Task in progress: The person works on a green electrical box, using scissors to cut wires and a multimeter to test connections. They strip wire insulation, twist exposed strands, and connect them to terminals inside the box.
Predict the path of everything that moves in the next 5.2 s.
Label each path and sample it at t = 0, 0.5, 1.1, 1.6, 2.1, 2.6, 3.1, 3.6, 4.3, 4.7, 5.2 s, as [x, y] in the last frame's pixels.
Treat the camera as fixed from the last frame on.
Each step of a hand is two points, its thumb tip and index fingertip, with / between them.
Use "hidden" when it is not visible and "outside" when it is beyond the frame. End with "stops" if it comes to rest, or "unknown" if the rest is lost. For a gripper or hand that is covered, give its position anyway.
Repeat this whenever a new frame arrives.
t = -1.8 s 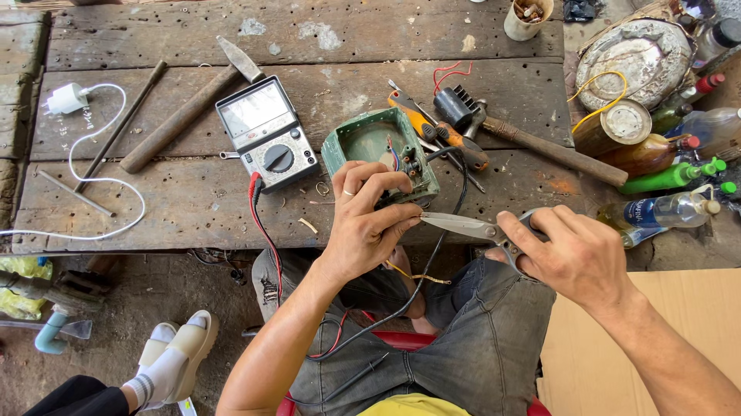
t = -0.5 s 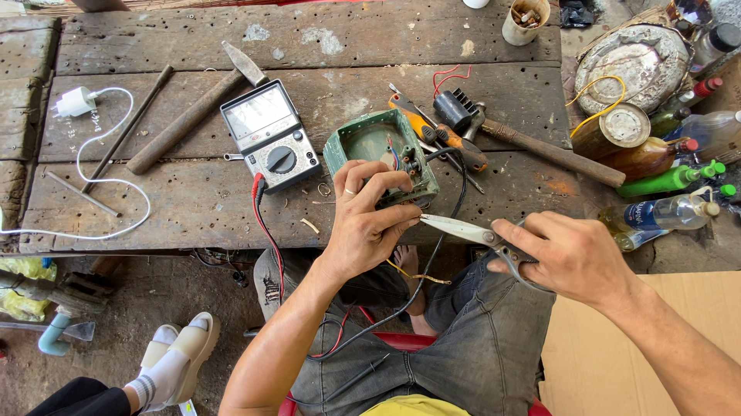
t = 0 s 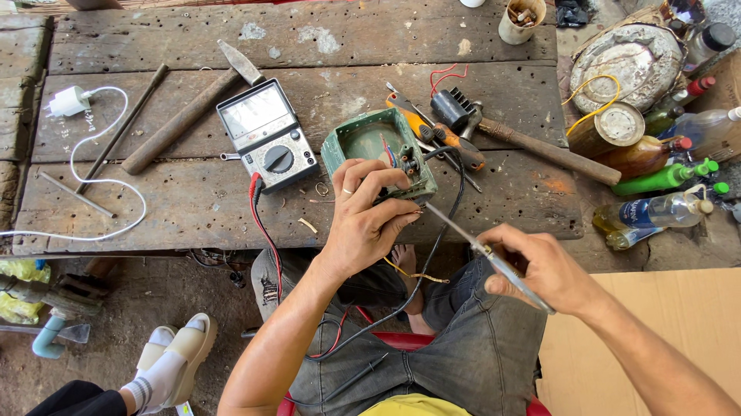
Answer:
large metal scissors: [482, 248] [479, 258] [483, 255] [484, 259] [486, 234] [481, 248] [480, 258] [481, 259] [477, 249] [477, 244] [480, 241]
right hand: [481, 286]/[476, 247] [480, 290]/[472, 264] [477, 288]/[475, 252] [491, 283]/[474, 265] [484, 258]/[492, 218] [474, 284]/[474, 241] [482, 288]/[471, 262] [471, 292]/[469, 255] [467, 283]/[483, 239] [466, 277]/[479, 234] [471, 276]/[482, 232]

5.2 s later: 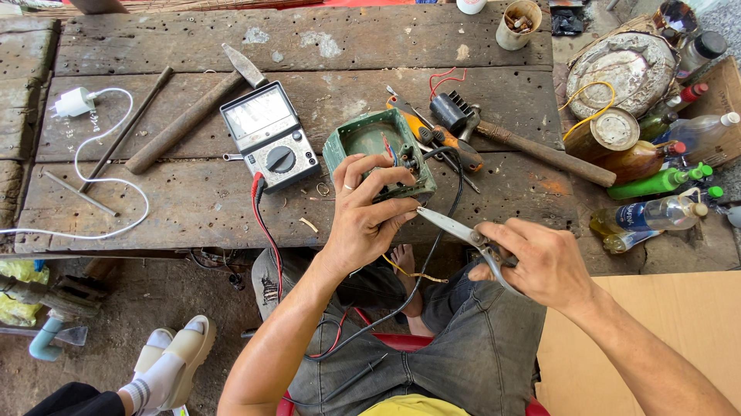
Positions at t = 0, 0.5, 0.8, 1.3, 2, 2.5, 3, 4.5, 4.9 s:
large metal scissors: [478, 239] [483, 261] [517, 183] [524, 182] stops
green electrical box housing: [377, 153] [378, 153] [376, 153] [375, 154] [374, 152] [397, 152] [394, 160] [405, 155] [400, 161]
short red wire: hidden hidden [412, 209] [414, 210] [413, 205] [415, 203] [409, 200] [399, 201] [399, 199]
left hand: [420, 208]/[418, 208] [420, 208]/[418, 209] [410, 208]/[411, 201] [412, 211]/[408, 207] [410, 204]/[403, 196] [410, 194]/[395, 192] [401, 192]/[366, 193] [423, 206]/[411, 200] [402, 206]/[384, 170]
right hand: [470, 274]/[480, 231] [491, 285]/[467, 270] [527, 213]/[532, 178] [421, 208]/[433, 211] [413, 198]/[422, 200] [419, 202]/[422, 193] [425, 207]/[441, 207] [402, 208]/[432, 173] [412, 216]/[424, 187]

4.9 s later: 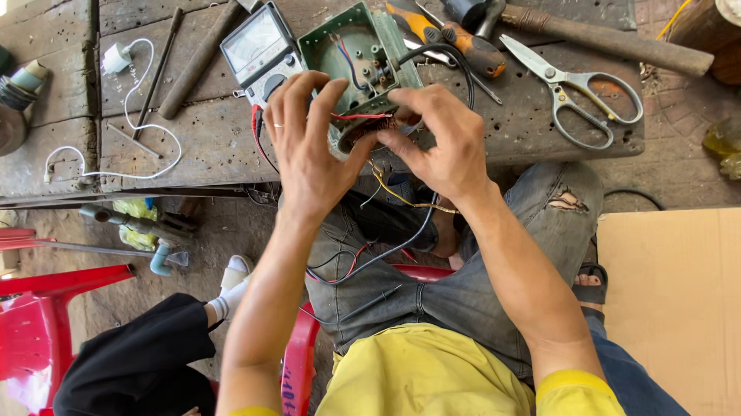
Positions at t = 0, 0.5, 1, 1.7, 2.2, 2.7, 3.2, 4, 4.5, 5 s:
green electrical box housing: [360, 69] [349, 79] [346, 82] [347, 84] [355, 92] [369, 104] [367, 103] [358, 106] [360, 103] [362, 100]
short red wire: [361, 116] [369, 120] [365, 125] [367, 128] [370, 128] [367, 129] [367, 132] [365, 132] [360, 128] [375, 124]
left hand: [378, 125]/[343, 83] [368, 132]/[334, 117] [381, 133]/[364, 145] [381, 124]/[370, 129] [379, 126]/[371, 130] [373, 131]/[356, 155] [377, 125]/[319, 99] [370, 131]/[320, 96] [372, 121]/[317, 89] [378, 120]/[305, 93]
right hand: [377, 134]/[391, 98] [388, 111]/[391, 106] [390, 116]/[395, 118] [380, 120]/[393, 122] [381, 122]/[398, 122] [383, 124]/[390, 121] [390, 120]/[393, 126] [394, 140]/[400, 120] [392, 121]/[388, 132] [404, 113]/[408, 120]

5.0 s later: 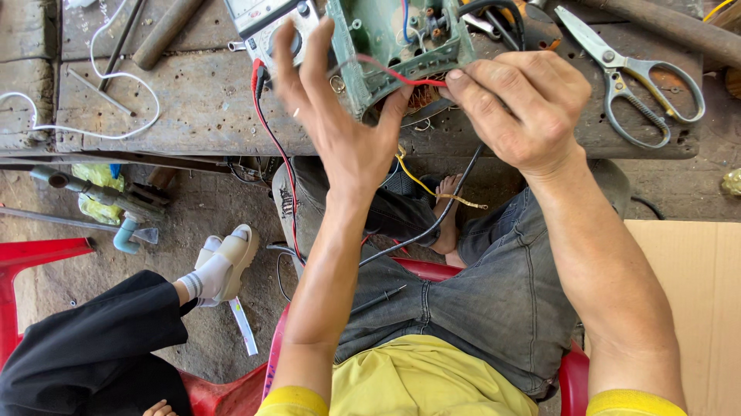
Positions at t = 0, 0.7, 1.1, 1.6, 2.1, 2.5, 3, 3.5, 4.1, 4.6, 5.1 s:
green electrical box housing: [403, 44] [414, 10] [414, 10] [418, 3] outside outside [404, 2] [403, 15] [399, 35] stops
short yellow wire: [432, 193] [432, 193] [432, 193] [432, 193] [432, 193] [432, 193] [432, 193] [432, 193] [432, 193] [415, 182] [414, 182]
left hand: [409, 79]/[325, 27] [380, 68]/[384, 68] [430, 59]/[432, 73] [468, 67]/[433, 91] [462, 56]/[430, 87] [459, 57]/[427, 89] [460, 74]/[429, 97] [411, 91]/[421, 30] [388, 115]/[351, 7] [385, 158]/[388, 139] [400, 171]/[390, 153]
right hand: [451, 69]/[455, 79] [451, 69]/[457, 76] [446, 85]/[460, 83] [456, 83]/[466, 82] [462, 94]/[466, 87] [461, 95]/[464, 83] [455, 90]/[460, 120] [447, 61]/[442, 66] [440, 116]/[454, 87] [402, 141]/[399, 129] [406, 147]/[401, 142]

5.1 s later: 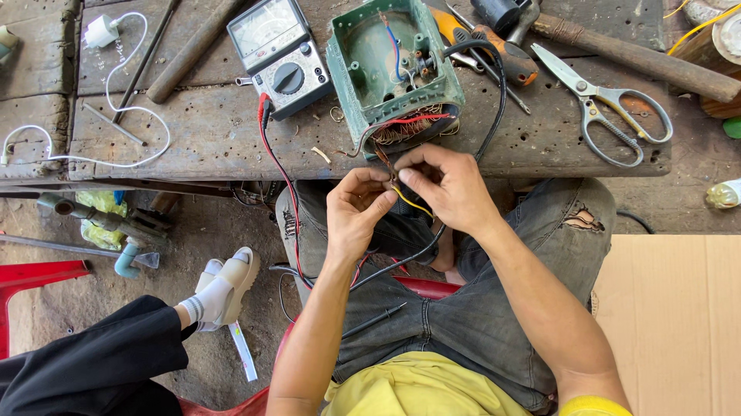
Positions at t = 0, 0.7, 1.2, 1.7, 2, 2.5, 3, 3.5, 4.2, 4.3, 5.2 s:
short yellow wire: [410, 202] [407, 223] [397, 194] [400, 187] [403, 190] [405, 190] [411, 160] [414, 165] [421, 158] [423, 155] [418, 152]
left hand: [397, 192]/[387, 176] [402, 200]/[397, 188] [397, 198]/[393, 192] [396, 192]/[401, 192] [398, 195]/[401, 190] [404, 190]/[401, 179] [403, 168]/[411, 163] [402, 169]/[405, 157] [412, 160]/[415, 146] stops
right hand: [402, 170]/[397, 165] [411, 176]/[406, 170] [395, 169]/[395, 182] [404, 182]/[402, 181] [407, 178]/[402, 181] [411, 178]/[405, 176] [413, 157]/[417, 154] [422, 158]/[424, 156] [422, 159]/[424, 145] [420, 160]/[424, 146] [424, 153]/[424, 151]

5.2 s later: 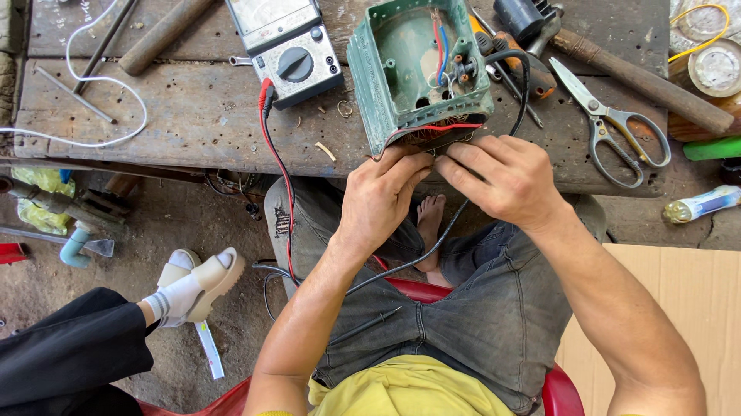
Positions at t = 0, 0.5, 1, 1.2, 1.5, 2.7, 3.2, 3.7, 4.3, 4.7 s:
short yellow wire: [433, 159] [432, 161] [431, 161] [432, 162] [423, 161] [411, 156] [374, 181] [300, 163] [412, 143] [416, 129]
left hand: [425, 167]/[434, 161] [424, 167]/[434, 162] [421, 166]/[431, 164] [421, 167]/[431, 165] [423, 168]/[425, 146] [385, 149]/[371, 161] [398, 191]/[399, 167] [377, 178]/[368, 159] [397, 173]/[405, 157] [401, 159]/[395, 149]
right hand: [447, 164]/[445, 161] [437, 168]/[437, 166] [431, 173]/[436, 168] [442, 166]/[442, 175] [438, 175]/[433, 167] [420, 159]/[422, 157] [404, 182]/[409, 175] [324, 204]/[337, 159] [427, 112]/[435, 104] [431, 96]/[453, 87]

